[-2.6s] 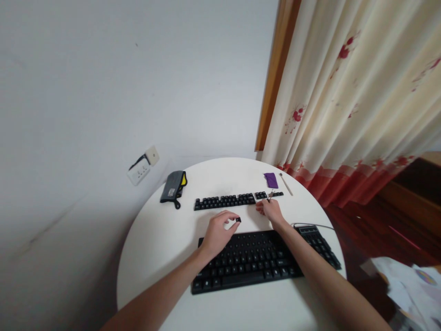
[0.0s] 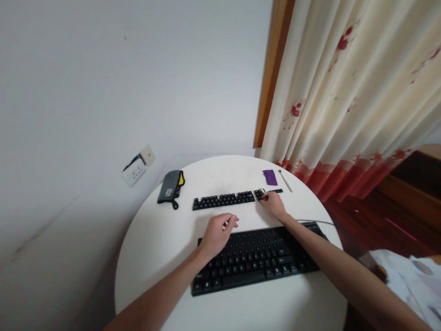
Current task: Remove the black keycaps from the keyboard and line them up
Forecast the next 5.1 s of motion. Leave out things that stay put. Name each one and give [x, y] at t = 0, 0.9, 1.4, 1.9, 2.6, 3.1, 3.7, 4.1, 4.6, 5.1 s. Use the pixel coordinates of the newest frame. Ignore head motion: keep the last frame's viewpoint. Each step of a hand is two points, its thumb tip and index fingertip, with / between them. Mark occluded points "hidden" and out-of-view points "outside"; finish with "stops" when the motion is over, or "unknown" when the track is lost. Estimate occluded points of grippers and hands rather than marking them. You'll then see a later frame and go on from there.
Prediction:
wire keycap puller: [265, 195] [297, 194] [314, 231] [307, 234] [314, 228] [258, 216] [253, 226] [255, 223] [258, 223] [254, 226]
black keycap: hidden hidden hidden hidden [300, 237] [243, 225] stops
left hand: [236, 216]/[239, 227] [238, 219]/[240, 229] [240, 220]/[242, 229] [240, 220]/[242, 229] [241, 221]/[244, 227] [244, 228]/[244, 219] [245, 230]/[244, 229] [244, 229]/[246, 224] [247, 231]/[246, 224] [243, 230]/[243, 224]
right hand: [262, 201]/[262, 201] [294, 187]/[283, 193] [309, 224]/[306, 232] [299, 231]/[297, 237] [306, 221]/[304, 231] [251, 213]/[249, 225] [246, 225]/[239, 227] [249, 220]/[242, 223] [252, 220]/[245, 222] [248, 224]/[242, 226]

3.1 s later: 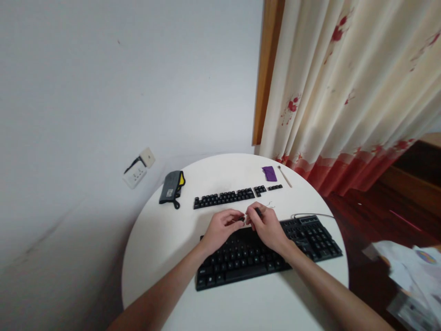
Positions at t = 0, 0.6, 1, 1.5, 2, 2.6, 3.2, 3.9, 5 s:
wire keycap puller: [257, 211] [252, 221] [255, 219] [258, 218] [253, 221] [255, 221] [258, 219] [254, 222] [272, 191]
black keycap: [243, 221] [243, 222] [244, 221] [246, 221] [243, 222] [243, 224] [244, 222] [243, 219] [267, 196]
left hand: [244, 223]/[244, 215] [245, 225]/[244, 225] [244, 225]/[246, 221] [247, 226]/[246, 220] [243, 226]/[243, 220] [243, 228]/[244, 221] [244, 226]/[247, 222] [245, 224]/[240, 217] [236, 210]/[239, 221]
right hand: [249, 209]/[248, 220] [245, 221]/[239, 223] [249, 216]/[242, 219] [251, 216]/[245, 218] [247, 220]/[242, 222] [247, 220]/[243, 225] [249, 214]/[244, 220] [248, 222]/[243, 221] [269, 199]/[270, 198]

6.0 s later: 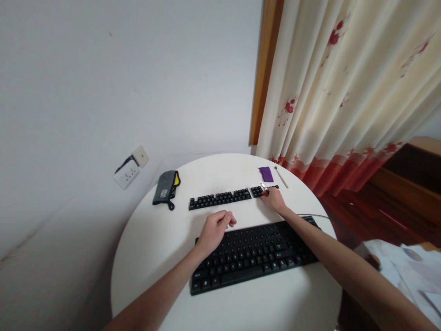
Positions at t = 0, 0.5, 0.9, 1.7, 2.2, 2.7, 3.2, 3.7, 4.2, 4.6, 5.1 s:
wire keycap puller: [265, 189] [264, 190] [291, 191] [308, 226] [317, 221] [261, 212] [252, 222] [255, 219] [250, 223] [257, 216] [273, 193]
black keycap: hidden hidden hidden hidden [303, 230] [242, 220] [239, 223] [242, 225] [240, 222] [248, 219] [267, 198]
left hand: [233, 213]/[236, 224] [233, 213]/[236, 225] [234, 214]/[236, 225] [238, 217]/[239, 228] [242, 221]/[243, 233] [242, 223]/[242, 215] [240, 227]/[238, 222] [244, 228]/[245, 223] [241, 226]/[240, 221] [236, 218]/[238, 214] [227, 211]/[237, 219]
right hand: [263, 197]/[262, 196] [262, 198]/[261, 196] [292, 184]/[281, 190] [301, 225]/[298, 229] [308, 214]/[306, 224] [252, 210]/[250, 222] [245, 220]/[237, 220] [249, 216]/[244, 222] [247, 225]/[239, 221] [251, 220]/[250, 218] [269, 201]/[269, 198]

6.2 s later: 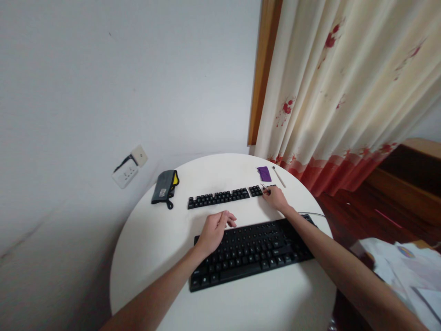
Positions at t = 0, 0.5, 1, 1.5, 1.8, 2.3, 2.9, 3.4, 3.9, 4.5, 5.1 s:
wire keycap puller: [266, 189] [317, 203] [314, 218] [316, 220] [320, 216] [258, 212] [250, 220] [255, 218] [250, 224] [276, 189] [272, 188]
black keycap: hidden hidden hidden hidden [307, 227] [242, 221] [240, 221] [240, 219] [241, 223] [270, 194] [267, 192]
left hand: [228, 211]/[236, 220] [232, 212]/[237, 221] [233, 212]/[238, 221] [245, 230]/[250, 230] [245, 232]/[250, 232] [242, 225]/[243, 216] [240, 224]/[241, 220] [239, 222]/[242, 219] [242, 226]/[237, 216] [231, 214]/[235, 221] [232, 213]/[236, 221]
right hand: [265, 195]/[264, 194] [317, 195]/[306, 200] [309, 216]/[306, 224] [308, 216]/[307, 225] [311, 212]/[309, 221] [250, 210]/[248, 220] [244, 218]/[238, 220] [250, 216]/[245, 221] [245, 226]/[239, 222] [272, 196]/[272, 194] [269, 194]/[270, 193]

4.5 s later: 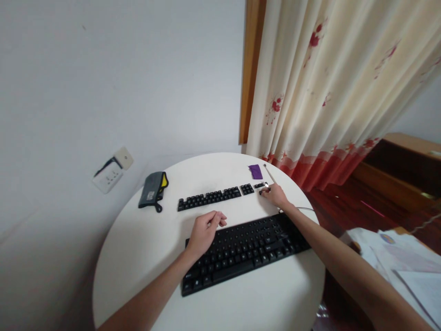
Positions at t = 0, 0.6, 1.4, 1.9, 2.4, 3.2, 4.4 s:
wire keycap puller: [267, 187] [263, 186] [269, 183] [314, 204] [303, 213] [314, 207] [243, 218]
black keycap: hidden hidden hidden hidden hidden [298, 217] [230, 222]
left hand: [221, 214]/[225, 221] [222, 213]/[226, 221] [223, 214]/[226, 222] [225, 215]/[228, 223] [226, 216]/[229, 223] [230, 219]/[232, 226] [230, 224]/[233, 220]
right hand: [263, 194]/[263, 192] [261, 192]/[261, 191] [263, 186]/[264, 189] [306, 201]/[305, 211] [297, 213]/[296, 217] [303, 203]/[303, 215] [235, 216]/[230, 222]

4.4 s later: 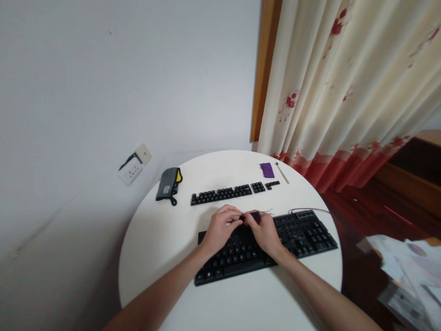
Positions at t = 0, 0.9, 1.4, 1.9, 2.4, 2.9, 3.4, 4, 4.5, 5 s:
wire keycap puller: [254, 215] [253, 215] [273, 201] [284, 185] [280, 183] [279, 182] [286, 179] [337, 210] [322, 213] [339, 209]
black keycap: [241, 218] [244, 215] [266, 203] [278, 190] [275, 187] stops
left hand: [242, 220]/[244, 217] [242, 218]/[241, 214] [235, 211]/[237, 210] [232, 209]/[237, 215] [233, 210]/[237, 217] [234, 210]/[238, 217] [234, 210]/[238, 218] [237, 211]/[240, 218] stops
right hand: [246, 213]/[241, 218] [253, 215]/[243, 213] [265, 206]/[265, 202] [280, 194]/[280, 190] [276, 190]/[276, 188] [275, 189]/[275, 187] [280, 180]/[280, 184] [326, 209]/[328, 216] [316, 212]/[316, 218] [326, 205]/[326, 215]

